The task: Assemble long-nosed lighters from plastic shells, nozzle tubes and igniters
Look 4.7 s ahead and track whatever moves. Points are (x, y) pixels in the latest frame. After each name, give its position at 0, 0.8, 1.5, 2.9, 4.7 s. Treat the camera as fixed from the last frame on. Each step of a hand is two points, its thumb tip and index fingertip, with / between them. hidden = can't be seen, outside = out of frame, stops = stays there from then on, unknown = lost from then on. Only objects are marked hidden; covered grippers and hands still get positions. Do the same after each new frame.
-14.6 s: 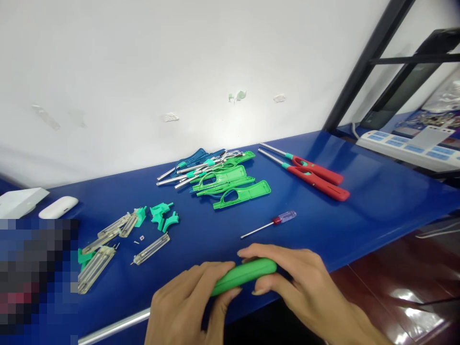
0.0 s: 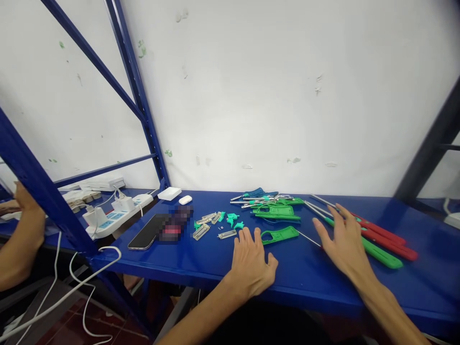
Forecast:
right hand: (313, 221)/(325, 204) (322, 211)/(327, 200) (289, 188)/(291, 177) (249, 190)/(249, 184) (267, 206)/(265, 204)

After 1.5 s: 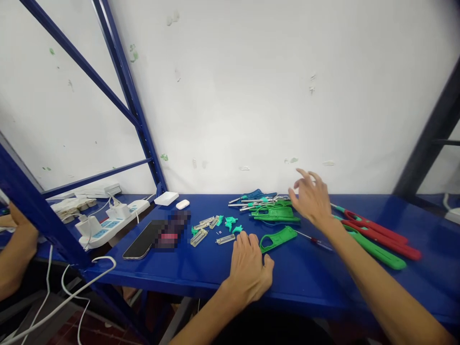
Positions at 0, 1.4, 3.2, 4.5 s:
metal nozzle tube with teal collar and wire: hidden hidden (256, 214) (252, 230)
left hand: (266, 258)/(258, 243) (268, 259)/(259, 243) (247, 227)/(241, 219) (256, 238)/(250, 227)
right hand: (286, 190)/(287, 178) (246, 193)/(246, 187) (265, 209)/(262, 207) (257, 228)/(254, 226)

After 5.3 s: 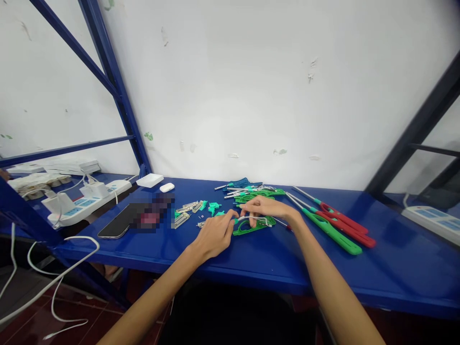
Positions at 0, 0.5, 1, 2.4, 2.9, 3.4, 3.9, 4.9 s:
metal nozzle tube with teal collar and wire: (234, 220) (233, 222) (232, 222) (232, 225) (230, 228) (229, 227) (224, 235) (220, 225)
right hand: (239, 214)/(238, 214) (241, 220)/(240, 219) (240, 219)/(239, 219) (244, 219)/(243, 216) (245, 223)/(244, 220) stops

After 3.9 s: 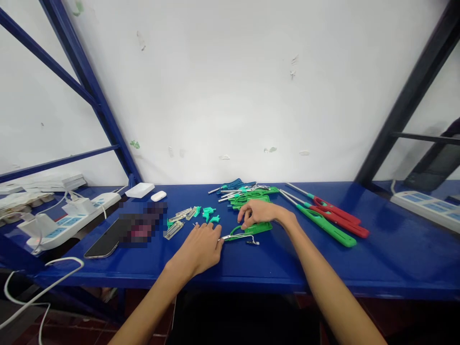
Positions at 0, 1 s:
metal nozzle tube with teal collar and wire: (221, 239) (216, 229)

